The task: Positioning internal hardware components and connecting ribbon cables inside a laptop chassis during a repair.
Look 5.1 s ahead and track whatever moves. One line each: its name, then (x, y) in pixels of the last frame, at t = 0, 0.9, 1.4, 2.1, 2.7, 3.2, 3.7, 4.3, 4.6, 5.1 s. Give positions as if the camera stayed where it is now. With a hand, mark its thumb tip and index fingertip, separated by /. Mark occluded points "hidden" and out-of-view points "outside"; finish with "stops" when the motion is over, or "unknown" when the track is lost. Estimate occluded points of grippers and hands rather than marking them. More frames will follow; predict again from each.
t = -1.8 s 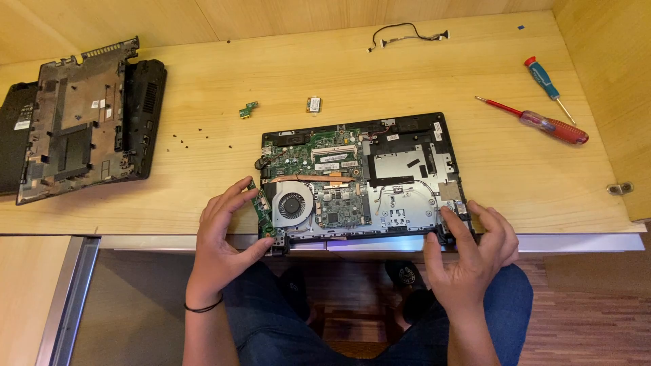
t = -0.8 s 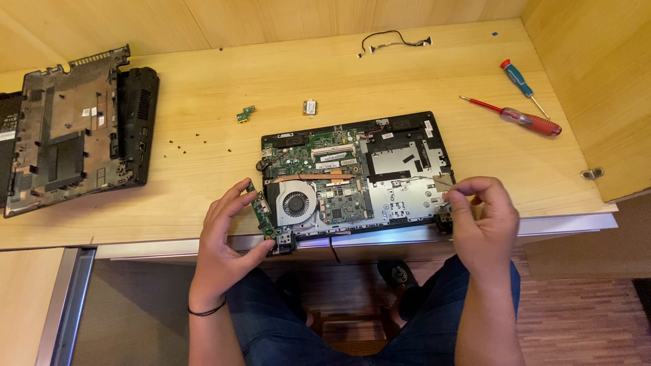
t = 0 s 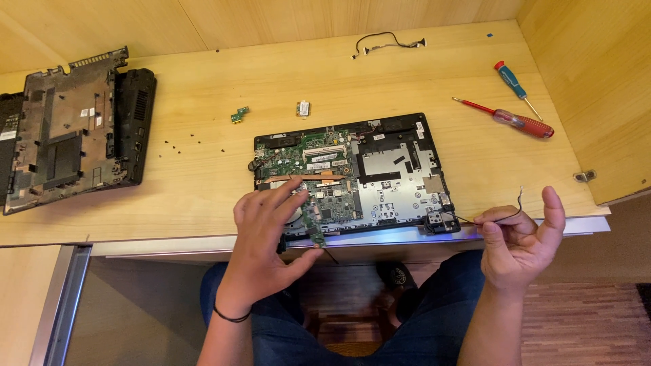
long green circuit board: (311, 218) (318, 226) (322, 227) (215, 184) (209, 177) stops
small wireless card with white label: (303, 109) (303, 109) (303, 109) (303, 109) (305, 104) (301, 106) (329, 117) (350, 149) (395, 164) (390, 207)
thin gray antenna wire: (496, 220) (431, 235) (423, 260) (477, 221) (475, 204) (473, 203) hidden hidden hidden hidden
left hand: (320, 249)/(307, 196) (328, 256)/(309, 200) (330, 254)/(318, 200) (228, 207)/(207, 158) (306, 112)/(305, 106) (300, 117)/(304, 95) (330, 132)/(332, 88) (345, 159)/(362, 101) (355, 163)/(370, 122) (366, 186)/(376, 183)
right hand: (488, 221)/(548, 192) (436, 241)/(431, 237) (426, 258)/(421, 252) (502, 230)/(496, 226) (500, 202)/(495, 195) (496, 204)/(490, 199) (494, 184)/(489, 175) (353, 152)/(352, 123) (396, 174)/(388, 151) (391, 211)/(389, 190)

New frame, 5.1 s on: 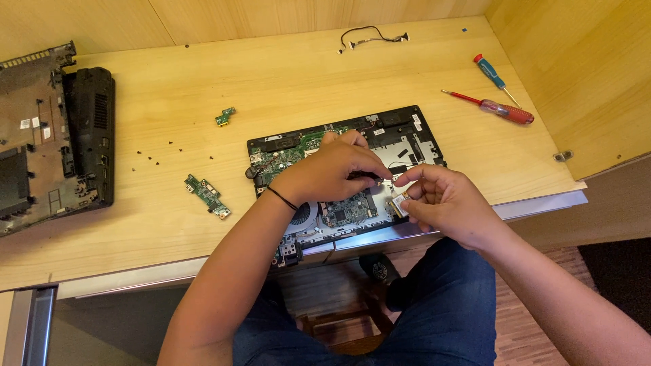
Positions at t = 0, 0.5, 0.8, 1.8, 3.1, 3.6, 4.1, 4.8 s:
small wireless card with white label: (401, 205) (381, 192) stops
left hand: (377, 187)/(388, 183) (369, 172)/(382, 165) (366, 173)/(380, 165) (330, 142)/(344, 132) (320, 133)/(329, 121) stops
right hand: (402, 209)/(397, 188) (384, 199)/(378, 186) (383, 198)/(377, 187) (389, 205)/(380, 195) (388, 200)/(382, 194) (386, 202)/(384, 201) stops

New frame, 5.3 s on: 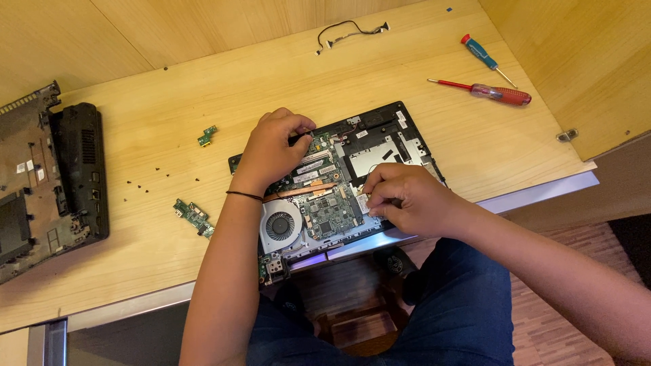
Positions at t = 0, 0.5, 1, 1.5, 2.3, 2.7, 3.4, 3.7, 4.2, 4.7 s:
thin black antenna wire: (375, 166) (367, 182) (373, 186) (372, 191) (377, 188) (379, 189) (379, 188) (377, 186) (373, 188) (368, 190)
left hand: (306, 139)/(312, 129) (306, 146)/(312, 135) (349, 211)/(362, 206) (347, 211)/(360, 208) (350, 216)/(359, 215) (354, 215)/(361, 212) (355, 216)/(365, 215) (354, 216)/(365, 216) (348, 217)/(358, 219) (343, 208)/(351, 212)
right hand: (370, 211)/(375, 214) (377, 178)/(370, 176) (382, 186)/(380, 190) (392, 203)/(385, 211) (387, 188)/(385, 196) (390, 188)/(387, 198) (390, 189)/(389, 200) (388, 182)/(386, 191) (362, 184)/(362, 188) (370, 188)/(377, 194)

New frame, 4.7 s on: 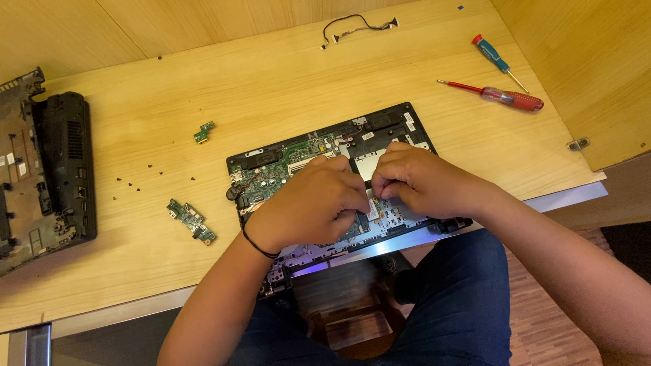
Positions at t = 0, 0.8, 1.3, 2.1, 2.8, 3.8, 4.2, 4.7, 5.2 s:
thin black antenna wire: (377, 197) (404, 200) (391, 199) (388, 192) (382, 202) stops
left hand: (350, 215)/(357, 220) (361, 205)/(369, 200) (367, 207)/(373, 202) (365, 208)/(365, 206) (364, 217)/(362, 216) (360, 215)/(358, 214) (360, 210)/(362, 211) (357, 215)/(359, 217) (360, 213)/(360, 215)
right hand: (377, 194)/(385, 200) (413, 196)/(411, 201) (398, 196)/(398, 199) (398, 192)/(393, 192) (393, 201)/(386, 201) (388, 198)/(382, 199) stops

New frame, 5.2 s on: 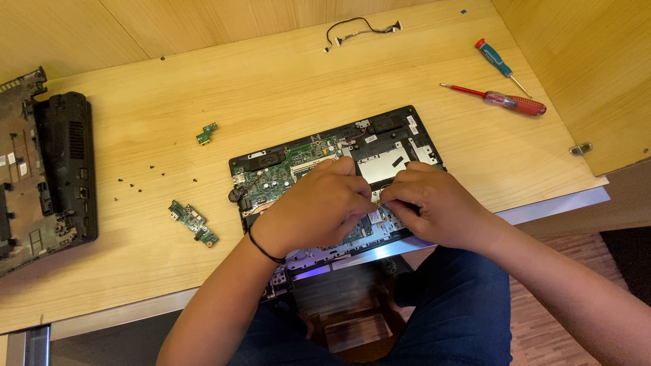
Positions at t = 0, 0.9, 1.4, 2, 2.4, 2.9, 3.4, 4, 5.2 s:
left hand: (362, 216)/(362, 218) (366, 219)/(369, 219) (357, 217)/(363, 218) (355, 218)/(364, 219) (355, 217)/(363, 218) (354, 221)/(361, 220) (356, 218)/(363, 218) (354, 216)/(356, 219) (361, 200)/(368, 201)

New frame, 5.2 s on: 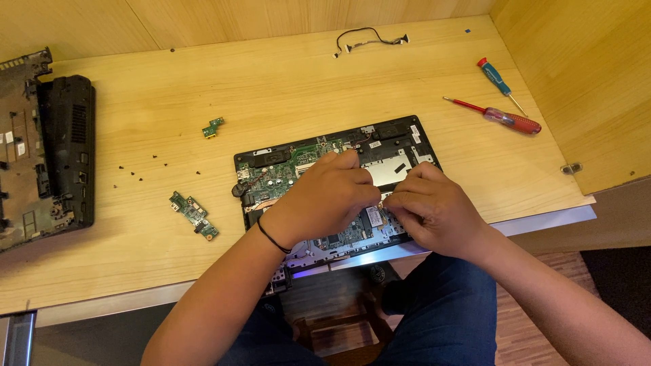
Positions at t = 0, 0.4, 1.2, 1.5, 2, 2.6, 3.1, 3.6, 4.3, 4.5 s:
left hand: (363, 203)/(370, 204) (367, 212)/(366, 210) (357, 197)/(362, 197) (358, 199)/(364, 197) (362, 208)/(367, 202) (362, 220)/(364, 220) (362, 220)/(358, 211) (362, 220)/(355, 209) (364, 221)/(356, 212) (368, 223)/(361, 212)
right hand: (389, 204)/(385, 210) (390, 206)/(387, 211) (386, 214)/(391, 222) (382, 215)/(384, 222) (385, 213)/(385, 201) (372, 229)/(375, 197) (372, 227)/(380, 201) (373, 226)/(379, 202) (377, 223)/(377, 202) (389, 218)/(389, 198)

